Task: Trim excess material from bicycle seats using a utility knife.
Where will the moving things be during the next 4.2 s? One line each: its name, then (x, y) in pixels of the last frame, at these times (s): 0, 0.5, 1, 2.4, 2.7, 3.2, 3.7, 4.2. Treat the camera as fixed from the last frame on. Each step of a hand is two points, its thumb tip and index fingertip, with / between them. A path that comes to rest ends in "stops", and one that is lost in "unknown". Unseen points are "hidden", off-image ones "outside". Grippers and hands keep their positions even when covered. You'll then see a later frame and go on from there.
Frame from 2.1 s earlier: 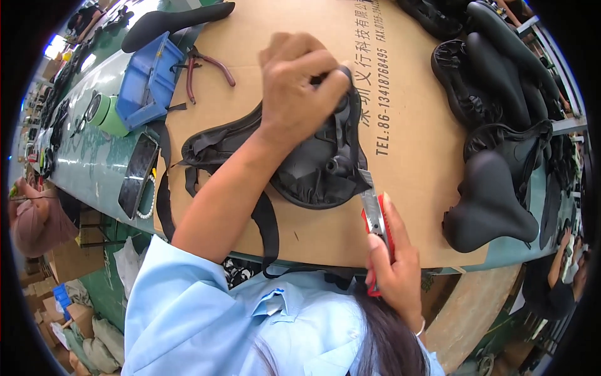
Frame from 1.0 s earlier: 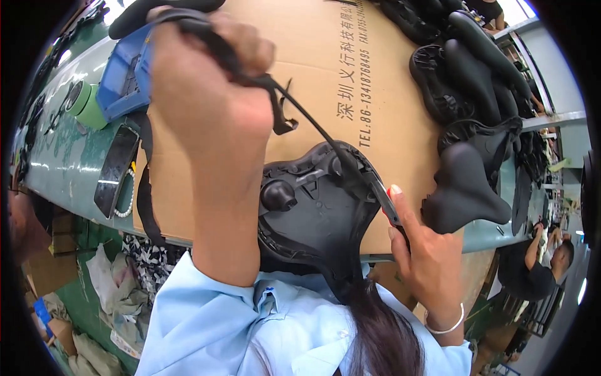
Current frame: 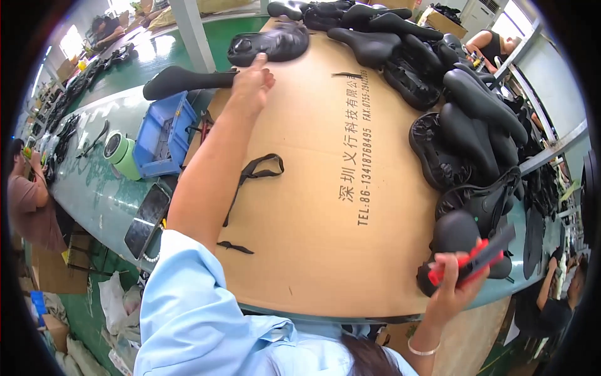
red utility knife: (472, 258) (469, 297) (436, 273) (378, 319) (421, 305) (383, 291) (430, 288) (363, 312)
black bicycle seat: (460, 240) (467, 250) (355, 222) (344, 222) (347, 224) (341, 224) (325, 247) (329, 247)
left hand: (272, 58)/(273, 63) (463, 234)/(444, 222) (286, 224)/(316, 222) (347, 210)/(349, 212) (352, 295)/(352, 281) (348, 253)/(342, 247) (363, 259)/(359, 254) (378, 229)/(372, 229)
right hand: (456, 256)/(479, 241) (460, 291)/(476, 285) (421, 278)/(432, 261) (376, 333)/(393, 303) (406, 319)/(429, 296) (386, 307)/(376, 282) (425, 303)/(438, 271) (364, 327)/(363, 291)

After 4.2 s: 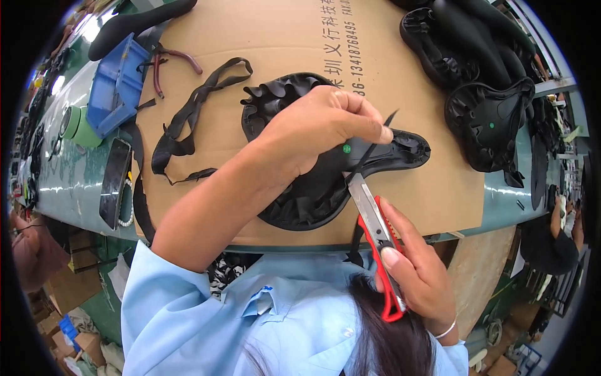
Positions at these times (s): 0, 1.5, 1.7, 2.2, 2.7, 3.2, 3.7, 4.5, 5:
red utility knife: (378, 240) (402, 189) (393, 182) (397, 144) (379, 164) (370, 137) (370, 169) (397, 185) (396, 221)
black bicycle seat: (319, 155) (289, 157) (291, 153) (286, 134) (309, 107) (276, 97) (283, 84) (288, 194) (306, 189)
long black trim strip: hidden hidden (324, 140) (344, 76) (361, 16) (329, 74) (315, 59) (285, 122) (258, 70)
left hand: (382, 124)/(374, 126) (334, 166)/(313, 180) (325, 152)/(317, 172) (342, 112)/(325, 107) outside (337, 86)/(316, 77) outside/(293, 5) (269, 106)/(267, 83) outside/(195, 27)
right hand: (382, 261)/(372, 211) (410, 213)/(401, 170) (407, 212)/(388, 170) (401, 161)/(393, 120) (372, 183)/(391, 140) (368, 144)/(368, 106) (373, 188)/(378, 142) (410, 206)/(391, 155) (394, 250)/(402, 202)

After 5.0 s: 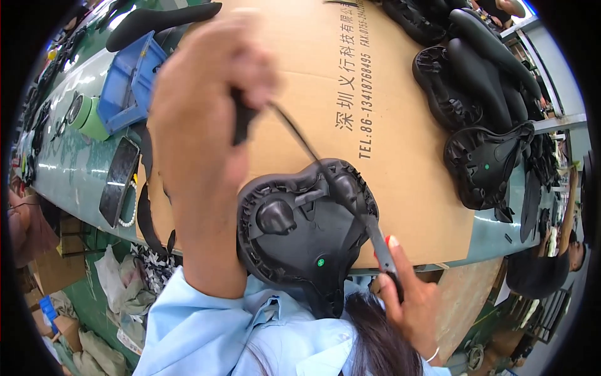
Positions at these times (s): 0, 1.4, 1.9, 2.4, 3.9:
red utility knife: (384, 256) (430, 221) (443, 205) (416, 203) (419, 241)
black bicycle seat: (442, 89) (426, 77) (301, 162) (308, 164) (328, 164)
long black trim strip: (272, 108) hidden hidden (250, 99) (250, 99)
left hand: (214, 15)/(215, 57) (415, 64)/(424, 27) (287, 124)/(332, 67) (369, 174)/(350, 173) (319, 219)/(335, 188)
right hand: (380, 281)/(391, 239) (415, 224)/(421, 213) (426, 210)/(438, 192) (399, 219)/(412, 198) (390, 254)/(433, 216)

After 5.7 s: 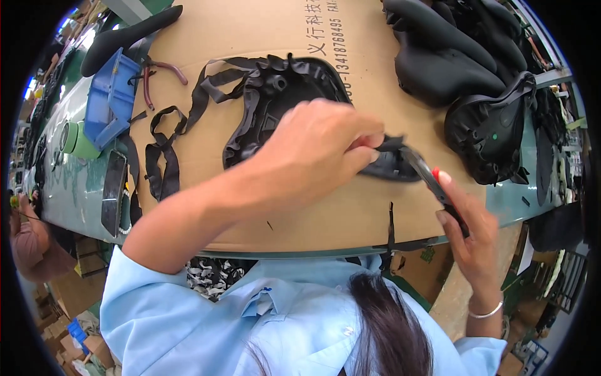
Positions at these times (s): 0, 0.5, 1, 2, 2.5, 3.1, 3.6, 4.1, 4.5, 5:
red utility knife: (437, 188) (395, 181) (373, 211) (400, 205) (377, 244) (373, 153) (361, 168) (363, 153) (357, 182) (370, 114)
black bicycle seat: (300, 122) (312, 124) (315, 116) (281, 175) (277, 175) (272, 125) (279, 117) (257, 111) (260, 107) (260, 189)
short black trim scrap: (390, 144) (375, 89) (359, 59) (337, 70) stops
long black trim strip: hidden hidden hidden hidden (316, 203) (304, 56) (353, 38) (290, 26) (291, 62) (287, 60)
left hand: (361, 150)/(353, 139) (371, 106)/(359, 106) (350, 31)/(344, 44) (346, 197)/(331, 206) (297, 182)/(300, 195) outside/(290, 11) (351, 2)/(349, 13) (312, 93)/(308, 87) (277, 20)/(265, 42) (297, 42)/(283, 87)
right hand: (441, 215)/(431, 181) (411, 171)/(399, 140) (390, 223)/(382, 172) (410, 221)/(398, 180) (380, 266)/(386, 224) (376, 174)/(377, 128) (352, 184)/(365, 136) (363, 169)/(356, 128) (360, 196)/(370, 149) (380, 131)/(349, 99)

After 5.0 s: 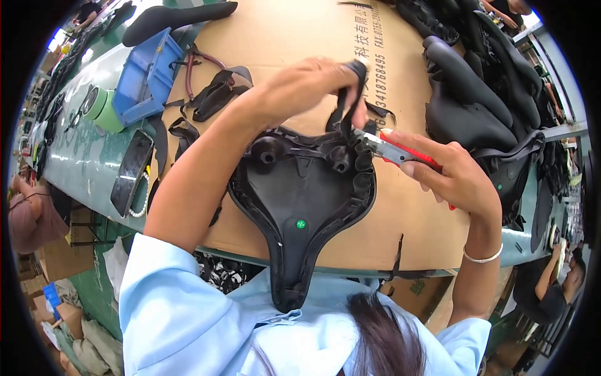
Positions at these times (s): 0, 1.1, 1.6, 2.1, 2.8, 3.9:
red utility knife: (404, 155) (405, 194) (464, 208) (436, 220) (422, 204) (426, 246)
black bicycle seat: (300, 202) (319, 224) outside hidden hidden hidden
black bicycle seat: (471, 80) (471, 80) (471, 80) (462, 32) (333, 160) (328, 148)
long black trim strip: (352, 94) (272, 84) stops
left hand: (363, 81)/(339, 116) (306, 156)/(298, 115) outside (432, 33)/(438, 9) (374, 145)/(346, 143) (368, 251)/(369, 237)
right hand: (409, 172)/(389, 139) (367, 225)/(412, 180) (450, 208)/(464, 192) (419, 223)/(432, 207) (403, 219)/(416, 199) (412, 261)/(441, 226)

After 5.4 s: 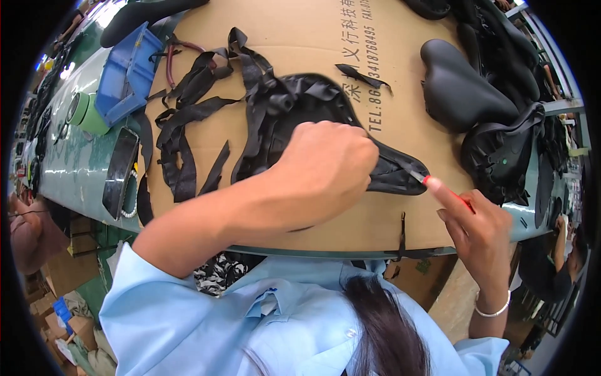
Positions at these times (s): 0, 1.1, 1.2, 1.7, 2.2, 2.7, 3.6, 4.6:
red utility knife: (446, 195) (404, 155) (413, 131) (429, 182) (409, 213) (412, 143) (394, 157) (417, 176)
black bicycle seat: (310, 141) (323, 165) (327, 159) (315, 159) (314, 156) (300, 126) (308, 105) (327, 199)
long black trim strip: hidden hidden hidden hidden (366, 164) (367, 134) (367, 94) (311, 16)
left hand: (356, 170)/(348, 168) (304, 89)/(302, 85) (292, 98)/(288, 96) (380, 172)/(363, 179) (336, 153)/(340, 175) (380, 101)/(361, 100) (365, 91)/(351, 82) outside
right hand: (452, 215)/(427, 186) (383, 176)/(389, 152) (388, 159)/(393, 137) (429, 194)/(438, 156) (415, 242)/(420, 198) (412, 161)/(408, 119) (398, 178)/(397, 139) (423, 197)/(412, 151)

